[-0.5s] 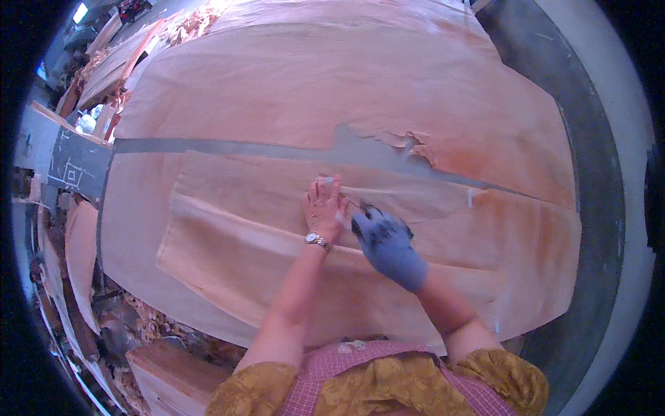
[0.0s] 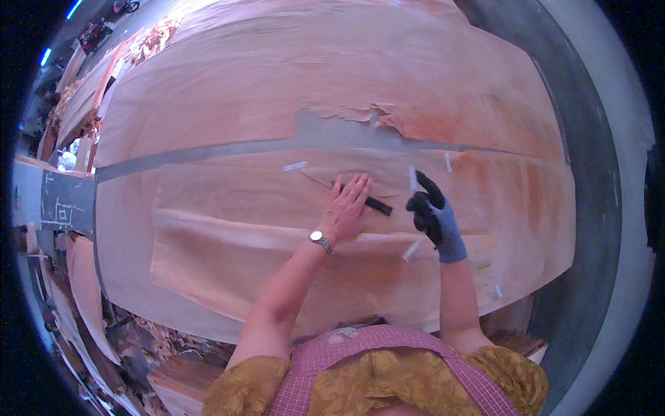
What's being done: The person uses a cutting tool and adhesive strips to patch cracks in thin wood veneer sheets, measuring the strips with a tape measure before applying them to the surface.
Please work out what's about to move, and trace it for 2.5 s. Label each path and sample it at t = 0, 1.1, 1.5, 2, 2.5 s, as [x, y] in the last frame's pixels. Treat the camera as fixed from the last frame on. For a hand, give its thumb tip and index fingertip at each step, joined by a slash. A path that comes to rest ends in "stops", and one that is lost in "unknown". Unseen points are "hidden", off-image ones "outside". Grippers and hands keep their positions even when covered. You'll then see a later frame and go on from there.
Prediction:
black-handled cutting knife: [372, 203] [372, 203] [352, 194] [362, 188] [399, 244]
short white adhesive strip: [414, 179] [395, 191] stops
long white adhesive strip: [412, 249] [392, 292] [294, 279] [268, 301] [254, 306]
long narrow wood veneer piece: [327, 270] [327, 270] [327, 270] [306, 280] [311, 284]
left hand: [362, 206]/[366, 179] [377, 192]/[378, 160] [298, 226]/[283, 198] [262, 246]/[263, 246] [251, 256]/[251, 254]
right hand: [421, 195]/[416, 186] [373, 242]/[379, 239] [359, 204]/[364, 191] [374, 196]/[368, 184] [403, 253]/[409, 246]

